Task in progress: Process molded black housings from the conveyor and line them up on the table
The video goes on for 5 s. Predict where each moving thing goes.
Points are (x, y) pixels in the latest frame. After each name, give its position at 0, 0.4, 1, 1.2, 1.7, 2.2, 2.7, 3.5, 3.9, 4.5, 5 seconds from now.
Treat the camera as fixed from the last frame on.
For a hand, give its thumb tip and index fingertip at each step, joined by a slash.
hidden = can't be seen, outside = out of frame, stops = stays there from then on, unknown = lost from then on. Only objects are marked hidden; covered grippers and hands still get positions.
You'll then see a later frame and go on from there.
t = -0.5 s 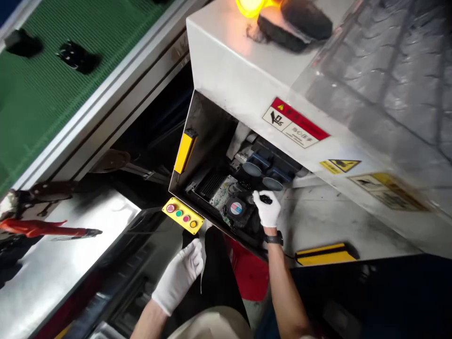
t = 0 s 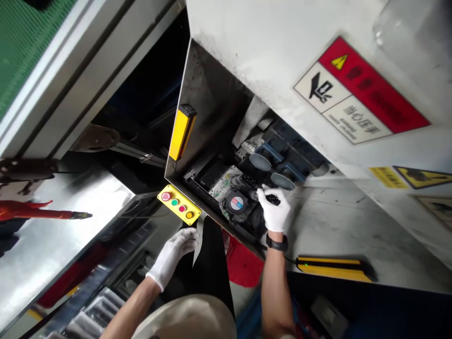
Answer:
black molded housing: (273, 199) (272, 199) (271, 199) (271, 199) (218, 231) (205, 247) (206, 261) (191, 252) (153, 252) outside outside
black molded housing: (249, 179) (249, 179) (249, 179) (249, 179) (249, 179) (247, 180) (247, 181) (247, 179) (166, 220) outside outside
right hand: (259, 191)/(262, 194) (260, 190)/(263, 195) (260, 191)/(263, 195) (260, 191)/(263, 195) (228, 227)/(218, 226) (234, 174)/(241, 173) (235, 170)/(238, 175) (225, 167)/(229, 172) (148, 228)/(154, 214) outside outside

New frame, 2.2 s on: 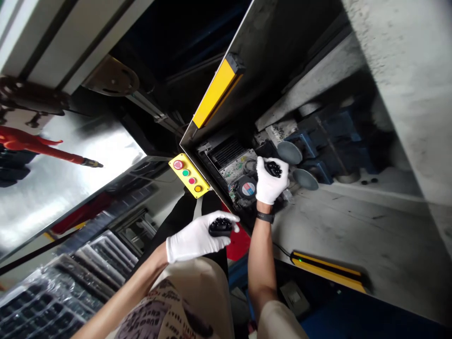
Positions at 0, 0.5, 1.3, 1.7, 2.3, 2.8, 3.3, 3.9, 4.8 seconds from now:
black molded housing: (221, 227) (218, 239) (205, 228) (165, 217) outside outside outside outside hidden
black molded housing: (273, 169) (273, 169) (282, 168) (180, 189) outside outside outside outside hidden
black molded housing: hidden hidden hidden hidden hidden hidden hidden outside (287, 201)
left hand: (233, 240)/(239, 221) (227, 255)/(236, 235) (218, 243)/(227, 225) (178, 221)/(179, 211) outside outside unknown
right hand: (261, 158)/(268, 160) (265, 154)/(265, 160) (260, 148)/(262, 155) (163, 193)/(170, 180) outside outside outside outside (282, 205)/(291, 199)

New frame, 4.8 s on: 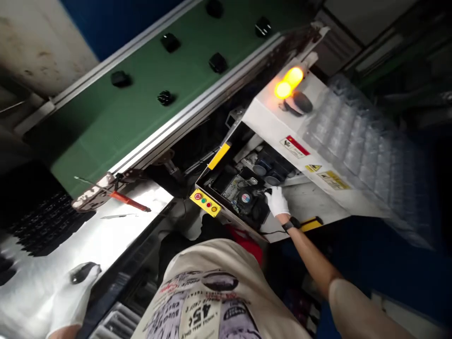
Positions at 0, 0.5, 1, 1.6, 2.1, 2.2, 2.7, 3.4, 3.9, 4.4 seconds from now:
black molded housing: (119, 242) (181, 228) (190, 232) (240, 208) (243, 207) (252, 191) (253, 182) hidden hidden (252, 178)
right hand: (267, 193)/(270, 190) (270, 193)/(270, 190) (264, 185)/(267, 191) (247, 211)/(240, 197) (249, 205)/(244, 198) (252, 195)/(251, 188) (254, 183)/(257, 180) (247, 184)/(249, 183) (248, 172)/(249, 178) (253, 186)/(258, 176)

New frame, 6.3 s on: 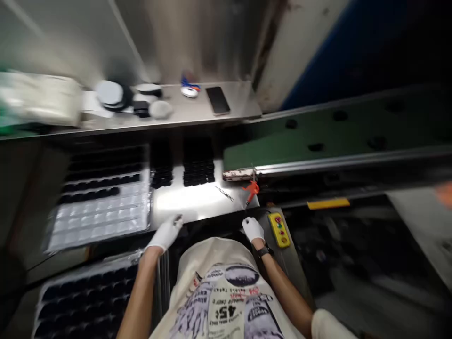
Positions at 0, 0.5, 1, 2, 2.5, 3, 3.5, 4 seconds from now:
black molded housing: (291, 123) (291, 123) (291, 123) (240, 175) (197, 222) (181, 235) (185, 239) (186, 244)
slim trimming knife: (224, 192) (224, 192) (224, 192) (224, 192) (224, 192) (215, 196) (204, 237) (200, 239)
left hand: (183, 220)/(182, 217) (200, 208)/(199, 206) (193, 206)/(193, 204) (194, 189)/(212, 196) (189, 211)/(199, 212) (178, 245)/(180, 232) (180, 258)/(186, 237) (183, 262)/(188, 243)
right hand: (244, 221)/(247, 224) (266, 227)/(265, 225) (265, 188)/(265, 200) (227, 171)/(224, 160) (202, 205)/(196, 201) (202, 201)/(205, 203) (171, 245)/(196, 236) (173, 244)/(194, 239)

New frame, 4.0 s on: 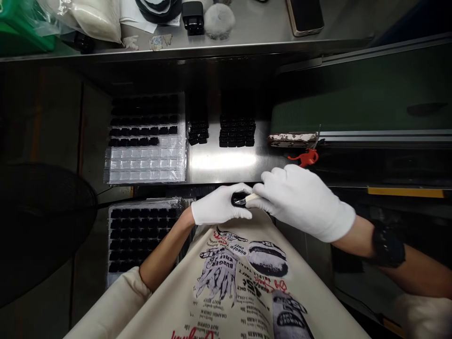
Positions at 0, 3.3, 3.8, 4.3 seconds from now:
black molded housing: (425, 109) (226, 131) hidden hidden
slim trimming knife: (249, 199) hidden (276, 154) (276, 154)
left hand: (254, 216)/(256, 199) (239, 134)/(230, 130) unknown
right hand: (248, 196)/(268, 196) (253, 144)/(256, 150) outside outside

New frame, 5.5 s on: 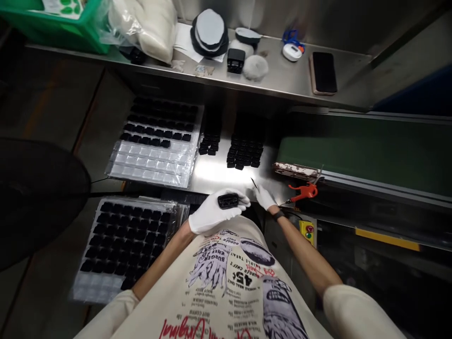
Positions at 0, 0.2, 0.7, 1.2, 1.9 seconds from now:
black molded housing: (227, 201) (204, 210) (226, 236) (256, 239) (288, 234)
slim trimming knife: (256, 186) (257, 188) (240, 225) (256, 226) (274, 223)
left hand: (243, 213)/(245, 199) (236, 221)/(240, 205) (245, 242)/(249, 219) (256, 236)/(259, 219) (270, 231)/(271, 216)
right hand: (255, 185)/(255, 191) (255, 190)/(256, 194) (235, 228)/(256, 216) (247, 228)/(267, 218) (263, 222)/(281, 217)

